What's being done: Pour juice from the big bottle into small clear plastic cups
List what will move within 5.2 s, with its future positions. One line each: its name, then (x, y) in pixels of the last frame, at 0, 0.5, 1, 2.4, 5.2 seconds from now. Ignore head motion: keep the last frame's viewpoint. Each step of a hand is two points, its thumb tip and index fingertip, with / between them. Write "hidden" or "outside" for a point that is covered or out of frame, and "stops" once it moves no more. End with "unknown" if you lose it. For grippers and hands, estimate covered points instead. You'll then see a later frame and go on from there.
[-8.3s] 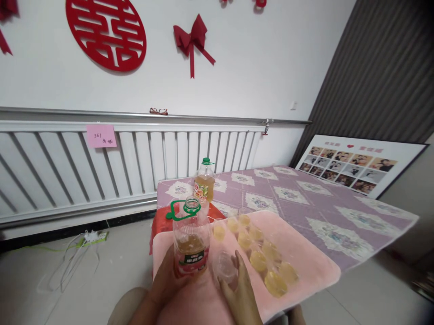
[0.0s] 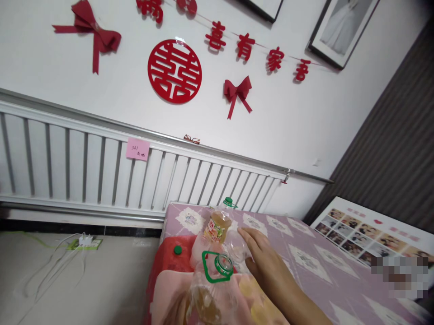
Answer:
empty clear plastic cup: (235, 246) (231, 249) (256, 251) outside outside
clear plastic cup of juice: hidden hidden hidden outside (271, 290)
right hand: (255, 254)/(235, 230) (251, 252)/(229, 233) (260, 262)/(254, 236) outside (267, 292)/(269, 270)

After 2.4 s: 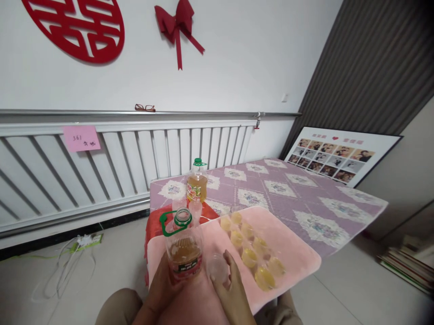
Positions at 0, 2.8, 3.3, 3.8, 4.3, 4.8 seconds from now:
big open juice bottle with green handle: (184, 247) hidden hidden (195, 246) stops
clear plastic cup of juice: (264, 278) (229, 219) (210, 195) (205, 195) (202, 194) (201, 192)
right hand: (215, 272)/(225, 252) (222, 222)/(229, 204) (204, 201)/(208, 181) (204, 201)/(201, 181) (206, 199)/(200, 181) (206, 197)/(198, 180)

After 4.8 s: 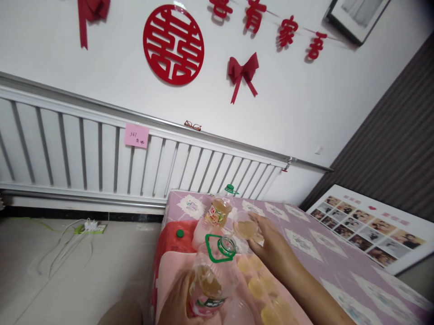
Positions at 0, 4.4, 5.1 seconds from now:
big open juice bottle with green handle: (211, 281) (204, 281) (202, 280)
left hand: (194, 317)/(191, 273) (203, 316)/(199, 281) (203, 316)/(196, 280)
right hand: (253, 236)/(246, 215) (245, 322)/(248, 297) outside/(247, 304)

